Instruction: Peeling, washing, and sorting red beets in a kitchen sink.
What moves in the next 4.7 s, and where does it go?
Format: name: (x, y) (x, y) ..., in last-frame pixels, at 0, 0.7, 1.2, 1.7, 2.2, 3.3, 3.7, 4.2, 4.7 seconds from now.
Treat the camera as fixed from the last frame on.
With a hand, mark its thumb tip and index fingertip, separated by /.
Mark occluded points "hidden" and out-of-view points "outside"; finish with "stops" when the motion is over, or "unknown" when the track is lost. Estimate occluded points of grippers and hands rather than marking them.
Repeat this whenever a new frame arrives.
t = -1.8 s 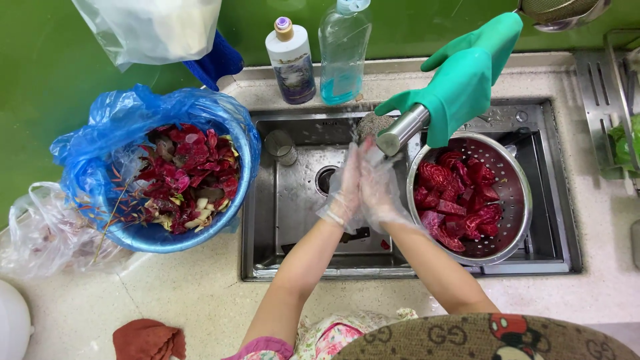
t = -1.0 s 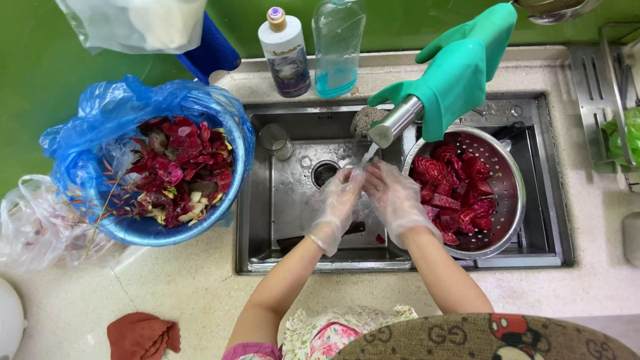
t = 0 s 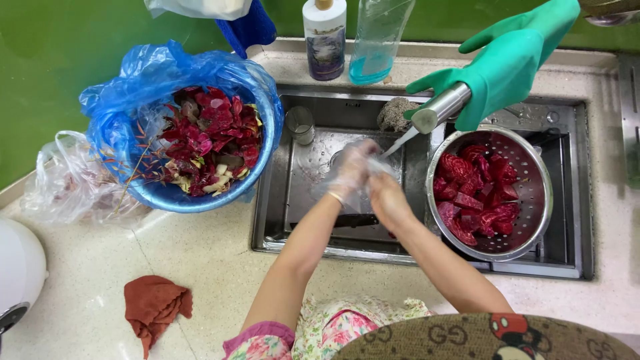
large knife with dark wooden handle: (345, 221) (345, 221) (345, 221) (345, 221) (331, 233) (364, 154) (370, 157) (380, 149) (377, 158)
clear disposable plastic gloves: (360, 170) (239, 162) (212, 153) (188, 125) (181, 122) stops
left hand: (375, 150)/(380, 156) (242, 149)/(243, 137) (225, 225)/(194, 194) (212, 145)/(201, 121) (235, 141)/(211, 102) (342, 187)/(348, 168) (334, 193)/(344, 176) (375, 95)/(399, 73) (350, 143)/(367, 112)
right hand: (369, 176)/(361, 165) (256, 206)/(238, 190) (222, 123)/(224, 119) (339, 205)/(354, 201) (357, 220)/(376, 229) (376, 139)/(389, 128) (381, 141)/(386, 136) (385, 155)/(382, 141) (385, 152)/(388, 144)

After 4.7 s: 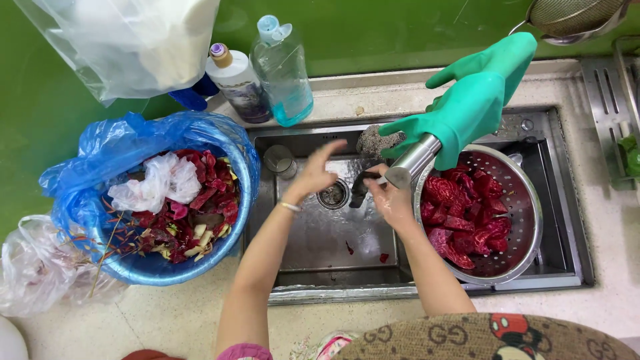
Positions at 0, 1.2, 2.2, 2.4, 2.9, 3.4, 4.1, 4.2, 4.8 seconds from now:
round steel colander: (477, 214) (414, 203) (346, 209) (346, 209) (346, 209) (336, 203) (348, 186) (353, 190) (341, 182)
large knife with dark wooden handle: (362, 187) (343, 123) outside (377, 35) stops
left hand: (332, 176)/(344, 143) (340, 120)/(335, 109) outside (352, 3)/outside (361, 166)/(363, 159) (317, 228)/(318, 228) (313, 230)/(307, 222) (314, 232)/(310, 225) (307, 225)/(306, 218)
right hand: (368, 182)/(369, 174) (443, 246)/(435, 245) (356, 172)/(348, 169) (334, 153)/(328, 150) (340, 174)/(339, 176) (340, 174)/(332, 172) (338, 233)/(325, 173) (349, 213)/(333, 167) (374, 175)/(370, 158)

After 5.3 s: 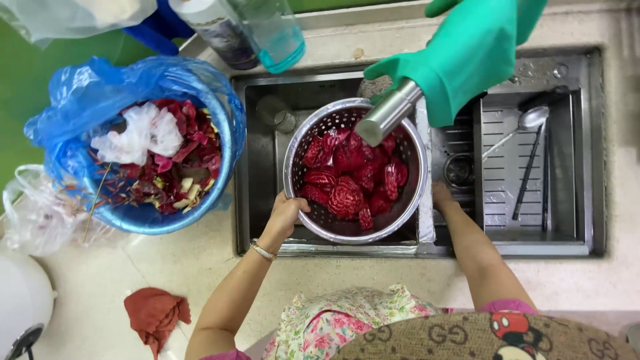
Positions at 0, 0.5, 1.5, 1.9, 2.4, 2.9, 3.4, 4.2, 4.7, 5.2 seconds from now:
round steel colander: (355, 171) (366, 180) (350, 172) stops
large knife with dark wooden handle: outside outside outside outside (328, 176) (346, 164) (370, 173) (370, 188) (383, 209) (374, 195)
pale yellow vegetable chunk: hidden (355, 206) (335, 179) (328, 170) (206, 181) (212, 202) stops
left hand: (306, 206)/(305, 195) (328, 194)/(329, 197) (327, 187)/(328, 182) (313, 190)/(317, 169) (183, 211)/(181, 190) (346, 198)/(346, 177) (349, 178)/(340, 168) (337, 148)/(347, 144) (347, 164)/(352, 171) (331, 160)/(335, 165)
right hand: (423, 193)/(424, 186) (366, 207)/(365, 199) outside outside (342, 179)/(339, 171) (344, 151)/(344, 148) (368, 165)/(368, 158) (367, 187)/(371, 165) (357, 172)/(357, 161) (375, 166)/(371, 185)

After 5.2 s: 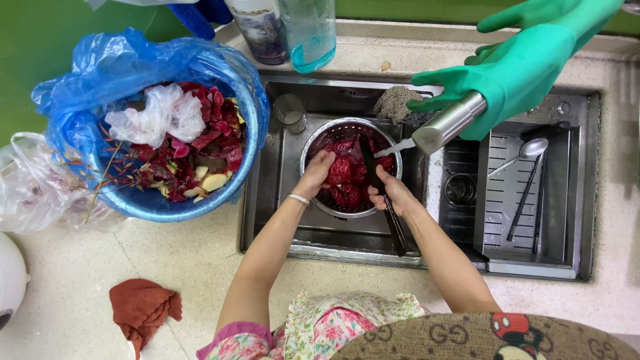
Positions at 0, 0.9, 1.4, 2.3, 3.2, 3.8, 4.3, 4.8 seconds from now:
large knife with dark wooden handle: (381, 193) (382, 189) (383, 188) (365, 156) (356, 114) outside outside outside
left hand: (336, 156)/(338, 161) (351, 160)/(354, 167) (344, 160)/(347, 169) (363, 171)/(346, 150) (328, 170)/(320, 150) outside (400, 14)/outside (368, 149)/(362, 133)
right hand: (380, 166)/(373, 184) (368, 172)/(374, 152) (380, 158)/(369, 164) (363, 137)/(362, 136) (385, 109)/(384, 91) (361, 158)/(355, 155) (378, 143)/(374, 144) (371, 189)/(381, 187)

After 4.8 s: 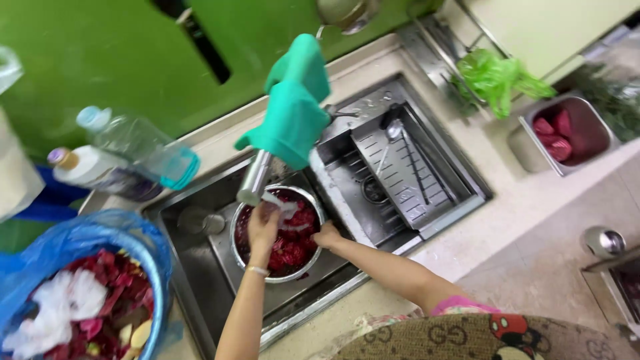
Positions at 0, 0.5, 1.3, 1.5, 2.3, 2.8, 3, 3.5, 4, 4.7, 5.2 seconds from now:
round steel colander: (278, 233) (274, 233) (286, 231) (291, 240) (301, 210) (273, 217) (263, 204) (279, 223) (246, 220) (283, 217) (360, 186)
square steel container: (564, 135) (564, 135) (564, 135) (564, 135) (564, 135) (564, 135) (564, 135) (564, 135) (564, 135) (564, 135) (538, 130)
left hand: (276, 211)/(266, 201) (268, 262)/(266, 266) (260, 283)/(259, 274) (268, 288)/(268, 280) (275, 263)/(271, 254) (254, 272)/(249, 262) (262, 262)/(259, 256) (263, 283)/(257, 273) (242, 280)/(232, 274) (265, 272)/(258, 265) (324, 220)/(321, 209)
right hand: (312, 236)/(320, 229) (304, 241)/(309, 244) (331, 220)/(328, 214) (330, 226)/(324, 218) (286, 204)/(275, 196) (258, 208)/(258, 204) (274, 242)/(273, 244) (331, 300)/(314, 294) (334, 187)/(342, 186) (359, 132)/(357, 127) (522, 136)/(493, 135)

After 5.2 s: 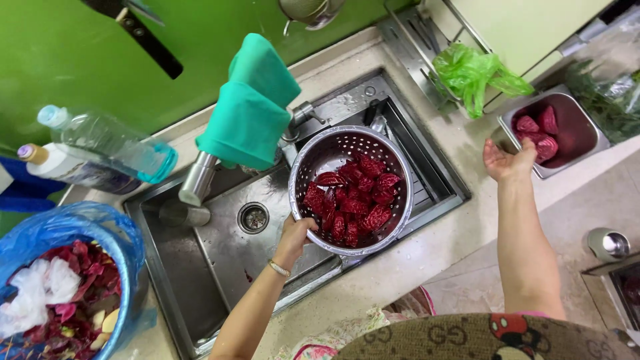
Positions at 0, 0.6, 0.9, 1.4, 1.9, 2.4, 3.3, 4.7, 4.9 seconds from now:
square steel container: (553, 132) (367, 214) (243, 289) (228, 279) (246, 274) (256, 261) (265, 257) (258, 235) (259, 233)
handful of beet slices: (537, 134) (357, 210) (237, 290) (256, 270) (270, 257) (320, 209) (333, 172) stops
left hand: (312, 224)/(311, 212) (314, 264)/(281, 205) (230, 290)/(223, 260) (259, 273)/(210, 263) (246, 263)/(223, 253) (231, 257)/(241, 248) (242, 250)/(242, 239) (229, 234)/(251, 224) (234, 233)/(253, 221)
right hand: (535, 138)/(502, 136) (392, 240)/(383, 244) (323, 301)/(321, 296) (255, 252)/(251, 241) (278, 233)/(269, 240) (337, 189)/(320, 186) (277, 282)/(261, 250) (317, 148)/(311, 136) (267, 213)/(263, 204)

